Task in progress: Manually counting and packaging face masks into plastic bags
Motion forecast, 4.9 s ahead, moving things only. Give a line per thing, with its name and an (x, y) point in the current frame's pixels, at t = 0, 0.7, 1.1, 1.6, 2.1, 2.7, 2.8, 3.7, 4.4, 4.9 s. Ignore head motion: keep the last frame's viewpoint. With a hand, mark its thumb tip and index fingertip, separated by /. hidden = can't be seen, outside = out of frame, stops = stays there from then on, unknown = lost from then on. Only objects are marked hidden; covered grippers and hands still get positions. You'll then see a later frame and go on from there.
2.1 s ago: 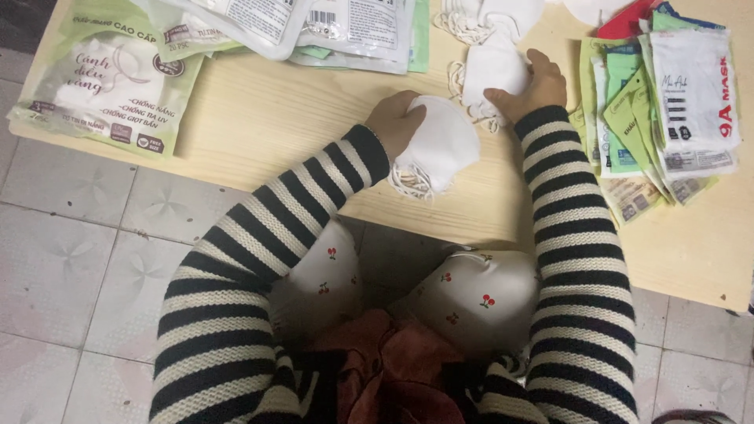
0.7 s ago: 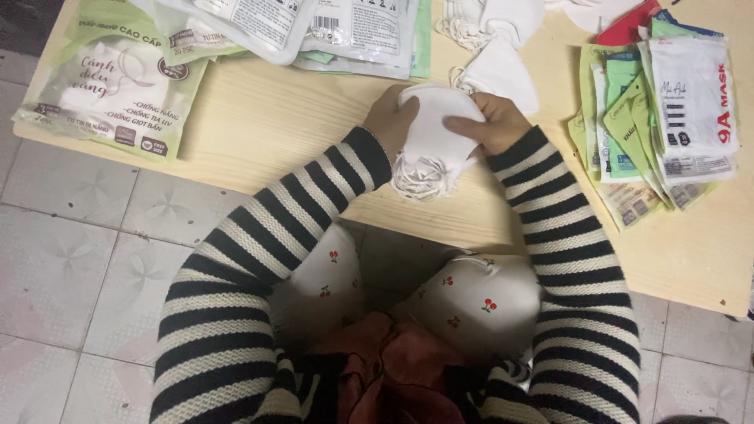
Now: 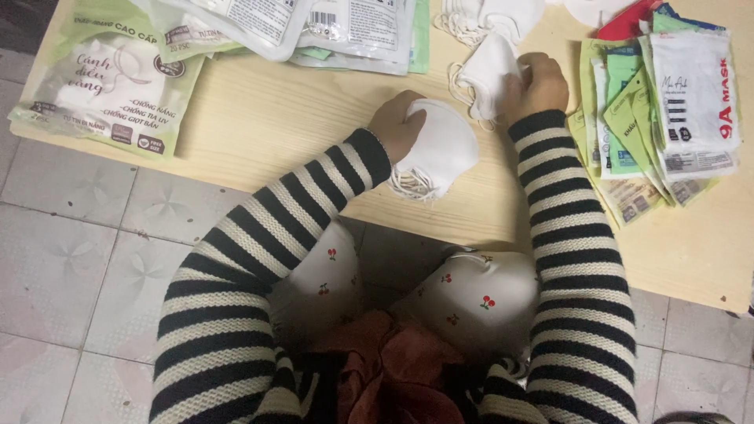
white folded face mask: (488, 73) (452, 134) hidden hidden hidden hidden hidden hidden hidden hidden
white folded face mask: hidden (492, 71) (492, 71) (487, 75) (487, 75) (498, 108) (477, 120) hidden hidden hidden
white folded face mask: hidden hidden hidden hidden hidden (489, 62) (489, 62) (489, 62) (514, 58) (465, 133)
left hand: (420, 111)/(426, 100) (431, 103)/(431, 112) (419, 114)/(422, 118) (421, 113)/(424, 113) (436, 113)/(443, 105) (416, 103)/(414, 122) (417, 102)/(424, 116) (422, 98)/(395, 115) (416, 102)/(397, 120) (410, 91)/(407, 109)
right hand: (516, 79)/(525, 61) (463, 113)/(467, 105) (501, 79)/(537, 58) (497, 85)/(522, 67) (497, 88)/(521, 66) (501, 100)/(509, 92) (479, 113)/(487, 106) (511, 78)/(513, 80) (540, 60)/(552, 48) (475, 110)/(483, 106)

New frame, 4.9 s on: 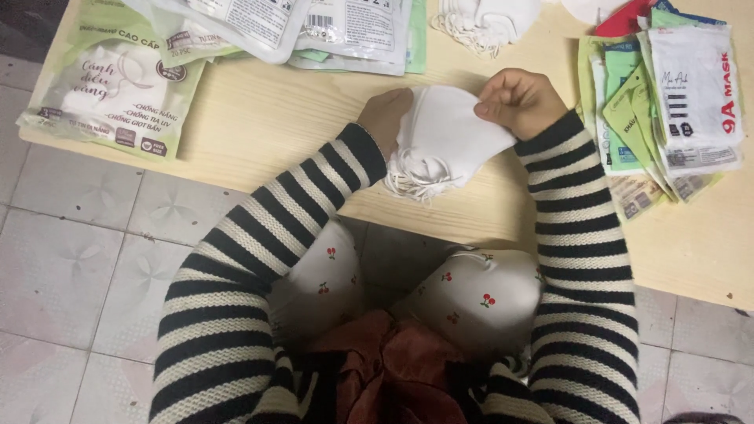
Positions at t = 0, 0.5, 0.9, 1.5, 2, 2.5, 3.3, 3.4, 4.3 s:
white folded face mask: (459, 130) (457, 133) (464, 108) (449, 134) hidden hidden hidden hidden hidden
white folded face mask: hidden hidden hidden hidden outside (521, 84) (508, 92) (506, 93) (450, 146)
left hand: (409, 91)/(406, 109) (419, 84)/(432, 106) (408, 88)/(392, 113) (422, 110)/(431, 112) (425, 114)/(438, 110) (437, 112)/(434, 104) (424, 117)/(430, 104) (420, 124)/(428, 88) (432, 120)/(434, 131)
right hand: (473, 108)/(481, 104) (466, 110)/(475, 107) (494, 85)/(504, 82) (467, 91)/(472, 92) (481, 30)/(495, 24) (484, 119)/(500, 105) (522, 99)/(547, 82) (521, 100)/(538, 90) (464, 58)/(472, 36)

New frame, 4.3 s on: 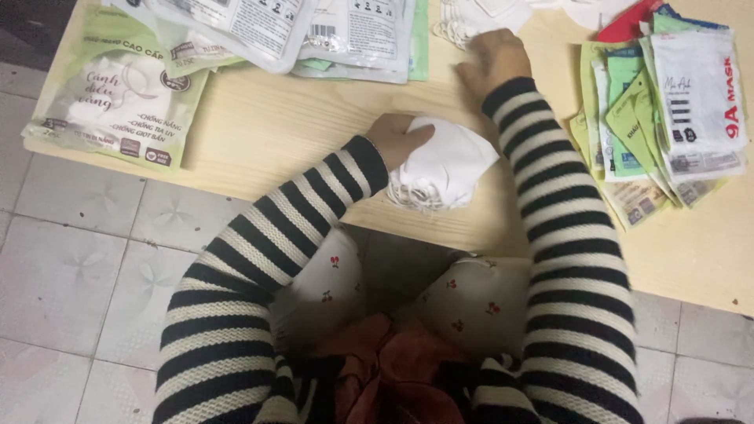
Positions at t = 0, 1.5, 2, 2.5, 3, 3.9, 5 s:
thick stack of white face masks: (442, 163) (447, 160) (443, 152) (439, 153) (435, 147) (439, 153) (440, 152)
small stack of white face masks: (481, 19) (500, 82) (479, 80) stops
white folded face mask: hidden hidden (495, 71) (514, 63) (443, 124) hidden hidden
few white folded face masks: hidden hidden hidden hidden hidden (490, 74) (516, 57)
left hand: (431, 128)/(434, 138) (430, 125)/(430, 121) (425, 106)/(405, 128) (416, 114)/(417, 129) (407, 96)/(423, 102) (426, 109)/(411, 126) (419, 109)/(397, 124)
right hand: (463, 65)/(471, 44) (494, 82)/(520, 51) (489, 81)/(525, 57) (527, 54)/(546, 47) (443, 127)/(456, 111) (490, 84)/(528, 44) (526, 45)/(545, 40)

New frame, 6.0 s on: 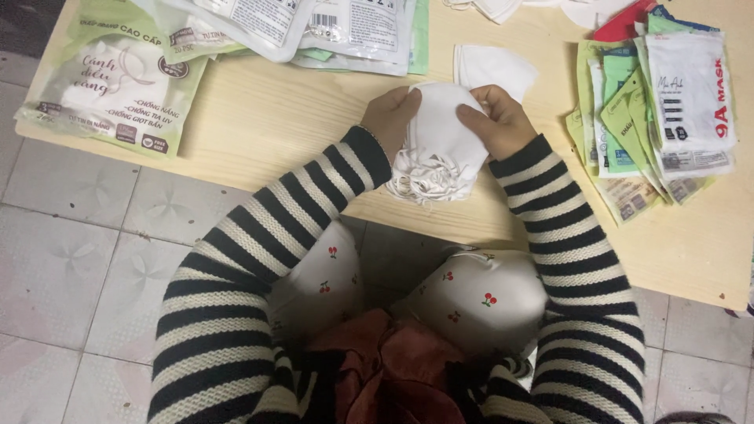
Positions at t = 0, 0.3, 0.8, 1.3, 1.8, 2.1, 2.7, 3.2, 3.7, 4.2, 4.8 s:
thick stack of white face masks: (438, 141) (434, 138) (438, 142) (440, 150) (440, 157) (440, 155) (438, 157) (441, 150) (441, 150) (439, 149) (435, 156)
white folded face mask: hidden hidden hidden hidden (483, 70) (483, 70) (500, 65) (447, 135) hidden hidden hidden
white folded face mask: hidden hidden hidden hidden hidden hidden hidden hidden (483, 75) (511, 65) (452, 118)
left hand: (414, 91)/(419, 92) (410, 87)/(414, 107) (418, 80)/(432, 96) (426, 114)/(426, 123) (418, 126)/(443, 110) (421, 128)/(439, 126) (433, 113)/(416, 136) (425, 112)/(405, 131) (425, 114)/(401, 132) (419, 102)/(419, 87) (419, 92)/(418, 120)
right hand: (459, 105)/(463, 100) (474, 93)/(476, 95) (464, 110)/(470, 112) (480, 69)/(512, 40) (477, 84)/(510, 58) (495, 73)/(512, 68) (536, 47)/(544, 50) (483, 81)/(485, 91) (481, 88)/(522, 45) (542, 52)/(551, 50) (484, 81)/(485, 93)

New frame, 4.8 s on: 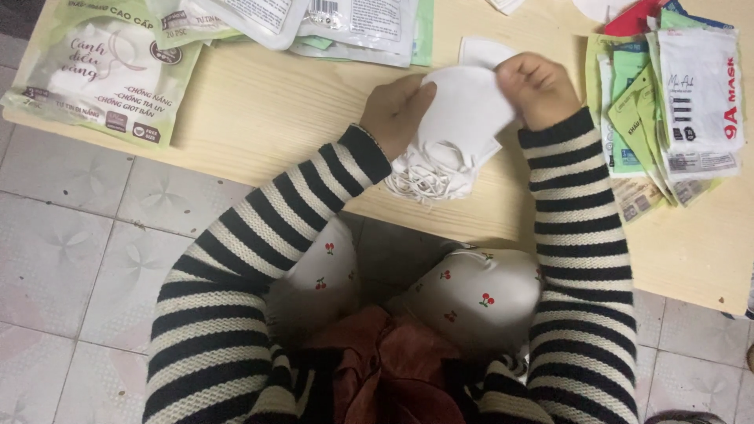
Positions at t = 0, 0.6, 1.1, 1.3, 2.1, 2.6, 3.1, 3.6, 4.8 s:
thick stack of white face masks: (443, 151) (443, 145) (441, 147) (438, 148) (434, 143) (431, 162) (437, 145) (455, 151) hidden
small stack of white face masks: (485, 52) (485, 52) (520, 63) hidden (436, 114) (451, 119) hidden hidden hidden
thin bunch of white face masks: hidden hidden hidden hidden hidden hidden (439, 102) (424, 76) (423, 95)
left hand: (429, 84)/(426, 113) (424, 97)/(414, 116) (420, 103)/(406, 116) (418, 96)/(403, 112) (412, 81)/(409, 108) (415, 96)/(439, 78) (411, 70)/(418, 74) (381, 47)/(396, 54) (401, 63)/(398, 92)
right hand: (496, 73)/(497, 86) (497, 80)/(534, 41) (520, 69)/(548, 51) (535, 73)/(546, 54) (474, 104)/(471, 93) (496, 103)/(494, 111) (467, 108)/(481, 89) (453, 135)/(461, 87) (539, 59)/(530, 73)

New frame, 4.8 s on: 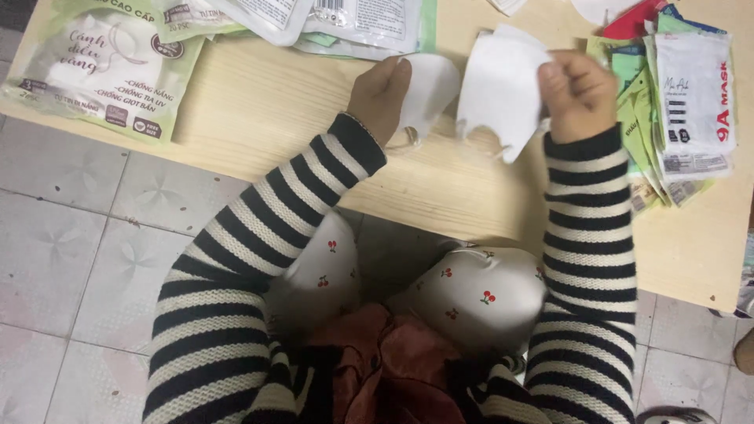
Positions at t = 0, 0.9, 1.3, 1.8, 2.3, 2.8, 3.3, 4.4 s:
thin bunch of white face masks: (424, 94) (441, 109) (441, 108) (428, 96) (442, 116) stops
white folded face mask: (503, 90) (447, 109) hidden hidden hidden hidden hidden hidden
white folded face mask: hidden (521, 63) (516, 63) (521, 60) (455, 110) (449, 112) hidden hidden
white folded face mask: hidden hidden hidden hidden hidden (518, 66) (515, 69) (457, 107)
left hand: (402, 61)/(399, 91) (416, 71)/(433, 88) (412, 68)/(398, 97) (403, 65)/(419, 76) (416, 70)/(431, 80) (422, 77)/(407, 106) (419, 75)/(409, 104) (410, 68)/(418, 95)
right hand: (539, 61)/(530, 74) (528, 68)/(570, 37) (515, 78)/(561, 38) (573, 43)/(573, 49) (484, 81)/(486, 90) (520, 76)/(571, 35) (516, 78)/(551, 51) (479, 86)/(481, 91)

